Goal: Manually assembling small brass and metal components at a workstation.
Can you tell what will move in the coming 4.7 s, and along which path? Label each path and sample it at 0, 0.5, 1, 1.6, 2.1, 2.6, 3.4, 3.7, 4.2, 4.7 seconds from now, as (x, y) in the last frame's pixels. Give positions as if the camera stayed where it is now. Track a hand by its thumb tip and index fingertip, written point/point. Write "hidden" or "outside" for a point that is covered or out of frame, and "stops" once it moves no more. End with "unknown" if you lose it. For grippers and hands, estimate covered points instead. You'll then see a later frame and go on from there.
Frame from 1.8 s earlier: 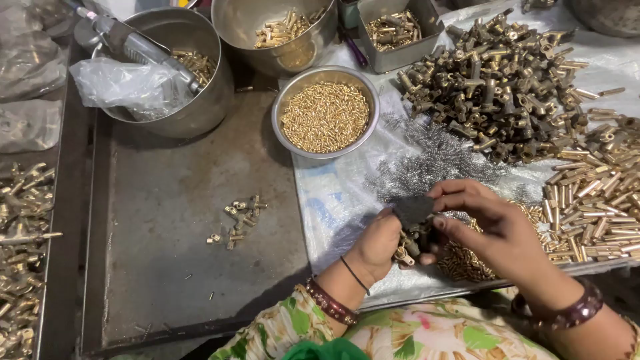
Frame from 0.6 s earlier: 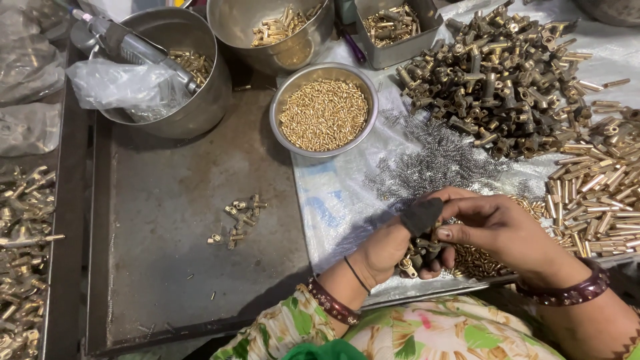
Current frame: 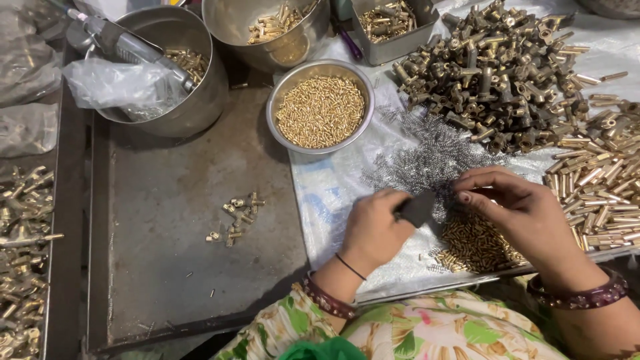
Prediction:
bunch of brass valve bodies: (400, 230) (385, 210) (397, 220) (405, 228) (312, 196) hidden hidden hidden hidden hidden
brass valve body: hidden hidden hidden hidden hidden (487, 151) (350, 207) (430, 219) (443, 219) (418, 197)
left hand: (416, 215)/(413, 200) (384, 176)/(402, 196) (396, 185)/(417, 206) (408, 192)/(417, 209) (299, 199)/(310, 191) (381, 213)/(373, 161) (351, 221)/(351, 204) (431, 238)/(432, 219) (452, 236)/(451, 209) (428, 210)/(437, 197)
right hand: (467, 200)/(460, 191) (436, 263)/(428, 249) (448, 213)/(445, 199) (429, 220)/(431, 207) (504, 152)/(512, 142) (505, 168)/(511, 150) (423, 223)/(424, 205) (479, 196)/(472, 179) (468, 222)/(465, 215) (557, 158)/(568, 148)

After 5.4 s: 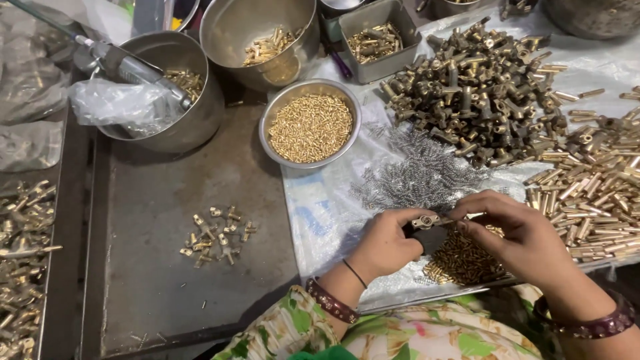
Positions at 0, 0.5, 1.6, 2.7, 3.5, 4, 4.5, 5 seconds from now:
brass valve body: (425, 221) (430, 223) (425, 244) (414, 233) hidden hidden hidden hidden
brass valve body: hidden hidden hidden hidden hidden (470, 190) (417, 224) (426, 230)
brass rod: (447, 221) (463, 213) hidden hidden hidden hidden hidden hidden
left hand: (421, 244)/(435, 220) (426, 244)/(437, 219) (428, 235)/(438, 242) (404, 215)/(413, 226) (425, 230)/(434, 239) (426, 247)/(439, 213) (423, 240)/(437, 225) (430, 247)/(430, 219)
right hand: (466, 229)/(456, 217) (472, 232)/(462, 207) (455, 228)/(450, 204) (434, 239)/(431, 222) (510, 168)/(515, 160) (496, 183)/(503, 174) (507, 182)/(499, 171) (444, 233)/(439, 220)

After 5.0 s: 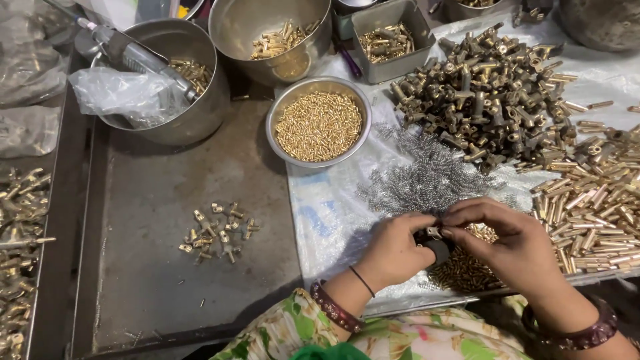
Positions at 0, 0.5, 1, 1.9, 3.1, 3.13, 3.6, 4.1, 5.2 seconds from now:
brass valve body: (433, 232) (427, 218) (429, 219) (441, 239) (418, 229) (417, 229) (420, 235) hidden hidden
left hand: (437, 249)/(437, 221) (427, 238)/(443, 215) (428, 240)/(444, 221) (437, 257)/(449, 244) (419, 201)/(431, 235) (417, 203)/(430, 235) (413, 212)/(423, 228) (427, 230)/(441, 238) (444, 250)/(448, 229)
right hand: (453, 236)/(448, 222) (541, 187)/(543, 175) (510, 195)/(509, 177) (461, 233)/(458, 223) (488, 212)/(495, 203) (483, 215)/(487, 205) (440, 243)/(435, 227) (515, 174)/(520, 167) (455, 239)/(450, 223)

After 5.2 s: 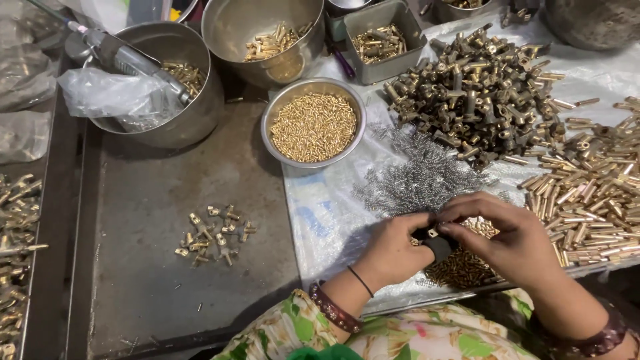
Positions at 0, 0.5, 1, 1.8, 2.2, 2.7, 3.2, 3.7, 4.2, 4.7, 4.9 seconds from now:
brass valve body: (432, 232) (423, 218) (427, 227) (431, 232) (436, 253) (425, 236) (416, 224) (424, 242) hidden hidden hidden
brass rod: hidden hidden (451, 202) (441, 226) hidden hidden hidden hidden hidden hidden hidden
left hand: (441, 246)/(445, 224) (426, 233)/(434, 213) (429, 244)/(436, 225) (440, 247)/(443, 229) (438, 251)/(448, 239) (426, 223)/(438, 227) (413, 201)/(429, 226) (420, 225)/(427, 230) (364, 216)/(377, 212) (316, 218)/(311, 192) (419, 232)/(411, 178)
right hand: (451, 234)/(446, 219) (518, 172)/(529, 162) (467, 208)/(458, 190) (455, 230)/(452, 216) (457, 236)/(451, 217) (490, 224)/(487, 211) (448, 234)/(447, 219) (438, 243)/(444, 229) (476, 209)/(479, 198) (498, 171)/(508, 159) (482, 184)/(484, 172)

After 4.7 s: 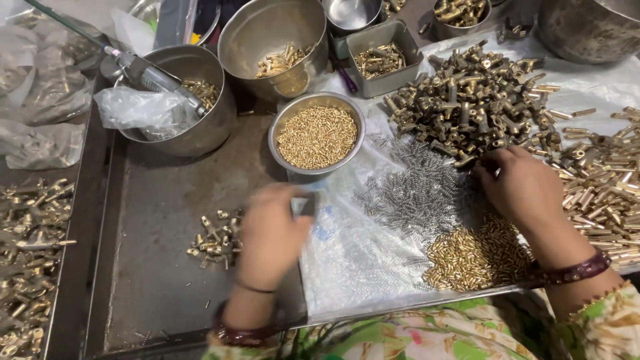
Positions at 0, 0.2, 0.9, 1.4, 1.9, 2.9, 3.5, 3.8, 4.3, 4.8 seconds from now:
brass valve body: hidden (450, 178) (382, 204) (407, 228) (396, 216) (415, 237) (412, 247) (403, 238) (394, 226) (399, 233)
left hand: (304, 219)/(299, 194) (399, 230)/(391, 179) (384, 216)/(394, 198) (406, 244)/(414, 218) (398, 237)/(416, 215) (424, 254)/(421, 242) (414, 232)/(427, 241) (411, 219)/(420, 237) (392, 201)/(405, 228) (393, 212)/(405, 223)
right hand: (478, 171)/(488, 159) (460, 183)/(463, 171) (412, 240)/(408, 221) (429, 225)/(423, 214) (503, 195)/(503, 179) (429, 230)/(429, 224) (441, 239)/(434, 221) (479, 215)/(479, 206) (477, 220)/(480, 208) (414, 233)/(415, 219)

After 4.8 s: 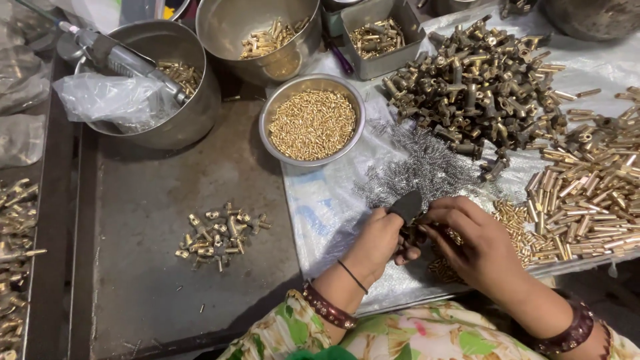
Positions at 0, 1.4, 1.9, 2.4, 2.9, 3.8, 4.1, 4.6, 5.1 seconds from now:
brass valve body: hidden (416, 221) (420, 227) (415, 216) (418, 220) (430, 235) (425, 247) (413, 229) (413, 222)
left hand: (405, 210)/(417, 221) (419, 241)/(429, 224) (423, 242)/(435, 228) (417, 238)/(434, 214) (420, 241)/(437, 225) (437, 254)/(444, 245) (435, 228)/(446, 238) (416, 205)/(427, 227) (408, 203)/(425, 230)
right hand: (430, 234)/(431, 220) (495, 173)/(497, 163) (440, 231)/(440, 218) (542, 155)/(554, 145) (470, 220)/(465, 208) (451, 229)/(444, 219) (513, 199)/(511, 185) (489, 232)/(475, 215) (459, 225)/(456, 212)

